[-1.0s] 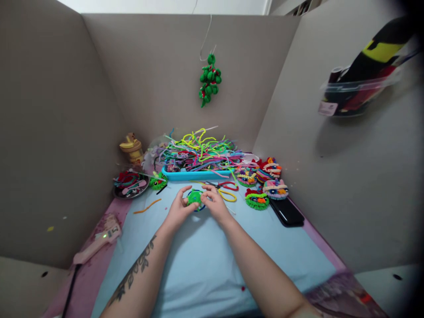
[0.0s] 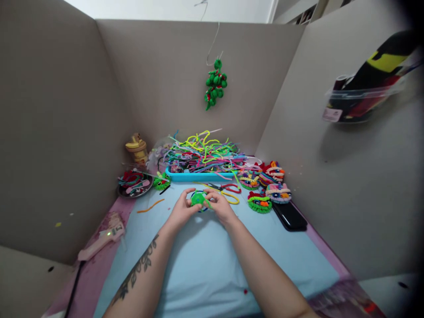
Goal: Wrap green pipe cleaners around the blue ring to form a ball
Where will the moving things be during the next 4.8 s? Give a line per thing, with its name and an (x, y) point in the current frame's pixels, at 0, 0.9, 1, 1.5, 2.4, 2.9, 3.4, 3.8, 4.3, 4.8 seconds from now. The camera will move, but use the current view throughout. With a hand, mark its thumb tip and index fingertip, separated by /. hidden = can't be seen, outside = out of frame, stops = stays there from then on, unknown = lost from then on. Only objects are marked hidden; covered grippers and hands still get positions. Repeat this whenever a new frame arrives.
left hand: (203, 205)/(197, 191) (203, 210)/(199, 193) (204, 214)/(201, 196) (203, 213)/(201, 195) (204, 214)/(203, 195) (204, 205)/(197, 189) (199, 198)/(189, 187) (197, 197)/(188, 188) (197, 198)/(189, 188) (201, 201)/(193, 189)
right hand: (203, 202)/(205, 202) (209, 200)/(209, 200) (209, 202)/(210, 203) (210, 197)/(209, 199) (207, 198)/(203, 200) (212, 193)/(207, 194) (210, 195)/(206, 193) (204, 199)/(198, 192) (202, 200)/(197, 193) (205, 198)/(201, 195)

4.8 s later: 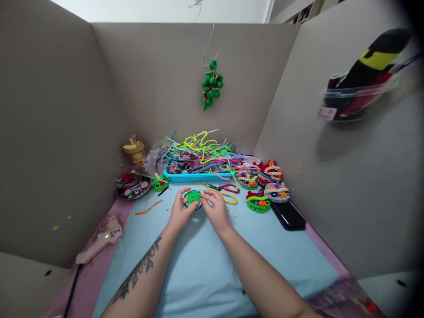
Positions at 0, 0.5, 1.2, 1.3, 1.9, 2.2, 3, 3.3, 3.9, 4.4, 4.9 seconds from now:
left hand: (198, 202)/(191, 190) (199, 205)/(194, 191) (199, 203)/(193, 190) (199, 203)/(193, 190) (198, 202)/(192, 191) (199, 203)/(193, 191) (198, 203)/(192, 191) (198, 204)/(193, 191) (200, 207)/(196, 193) (199, 205)/(194, 191) (190, 198)/(184, 187)

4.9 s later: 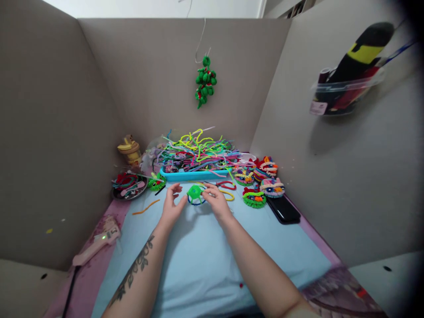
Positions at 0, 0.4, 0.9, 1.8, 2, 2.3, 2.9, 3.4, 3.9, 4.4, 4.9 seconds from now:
blue ring with green woven center: (195, 194) (190, 193) (188, 190) (184, 188) (182, 187) (179, 185) (178, 185) (173, 184) (163, 185) (163, 185) (171, 183)
long green pipe cleaner: hidden hidden hidden (218, 115) (209, 143) (190, 190) (193, 205) (194, 200) (193, 192) (194, 194) (197, 200)
left hand: (186, 196)/(180, 185) (190, 197)/(182, 185) (187, 194)/(182, 186) (183, 193)/(184, 188) (182, 192)/(185, 189) (175, 189)/(180, 187) (173, 188)/(176, 186) (171, 188)/(171, 189) (162, 189)/(159, 190) (164, 190)/(159, 191) (171, 188)/(170, 190)
right hand: (202, 193)/(202, 194) (199, 195)/(198, 193) (214, 168)/(213, 168) (223, 122)/(224, 122) (218, 147)/(217, 148) (200, 199)/(193, 199) (203, 205)/(196, 206) (203, 203)/(197, 201) (216, 192)/(211, 192) (216, 196)/(211, 197) (216, 193)/(211, 185)

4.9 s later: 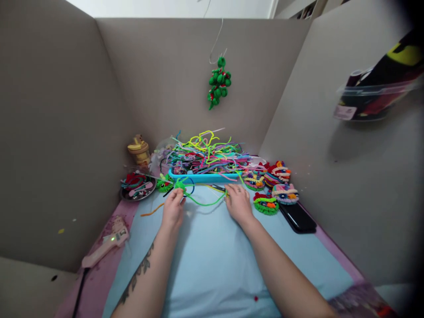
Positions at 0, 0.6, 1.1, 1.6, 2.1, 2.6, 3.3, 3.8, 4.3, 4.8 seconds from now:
blue ring with green woven center: (182, 185) (201, 193) (198, 191) (200, 194) (202, 196) (204, 197) stops
long green pipe cleaner: (208, 204) (226, 200) (223, 207) (223, 207) (224, 205) (230, 196) (233, 193) (239, 196) (263, 238) (259, 219)
left hand: (182, 190)/(181, 192) (199, 196)/(199, 195) (200, 198)/(192, 185) (203, 202)/(195, 187) (205, 204)/(199, 188) (208, 207)/(203, 193) (206, 204)/(200, 190) stops
right hand: (227, 197)/(223, 189) (212, 205)/(207, 200) (214, 204)/(214, 210) (216, 205)/(217, 212) (213, 204)/(212, 209) (214, 206)/(215, 211) (207, 207)/(208, 198) (207, 208)/(208, 200) (206, 211)/(208, 199) (211, 207)/(209, 202)

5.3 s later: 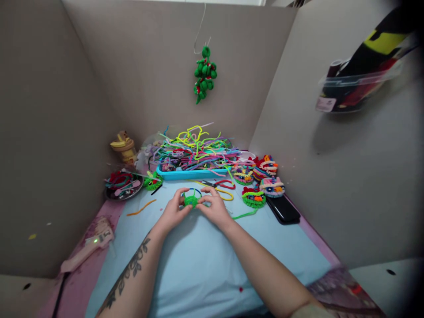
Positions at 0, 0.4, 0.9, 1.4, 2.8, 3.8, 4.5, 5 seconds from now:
blue ring with green woven center: (191, 200) (196, 197) (192, 192) (190, 197) (179, 189) (183, 190) (191, 191) (191, 190)
long green pipe cleaner: (244, 216) (244, 216) (244, 216) (244, 216) (205, 201) (205, 200) (212, 201) (213, 203)
left hand: (193, 206)/(190, 191) (190, 201)/(185, 188) (193, 200)/(186, 187) (192, 200)/(186, 187) (179, 193)/(169, 187) (181, 193)/(174, 189) (190, 197)/(182, 189) (190, 196)/(182, 190)
right hand: (198, 204)/(197, 204) (203, 200)/(202, 202) (198, 201)/(197, 200) (202, 198)/(199, 198) (201, 201)/(198, 193) (212, 191)/(212, 188) (204, 193)/(206, 191) (199, 199)/(205, 194)

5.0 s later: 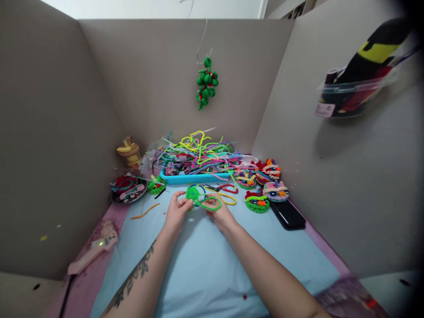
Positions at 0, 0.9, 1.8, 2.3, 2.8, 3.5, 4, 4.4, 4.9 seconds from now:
long green pipe cleaner: (215, 207) (214, 201) (200, 199) (200, 201) (195, 209) (195, 204) (191, 220) (204, 212) (211, 205)
right hand: (202, 203)/(208, 199) (192, 211)/(196, 216) (211, 199)/(212, 196) (210, 198)/(210, 198) (202, 203)/(205, 198) (193, 213)/(189, 211) (198, 207)/(197, 203) (201, 203)/(197, 203) (205, 201)/(203, 201)

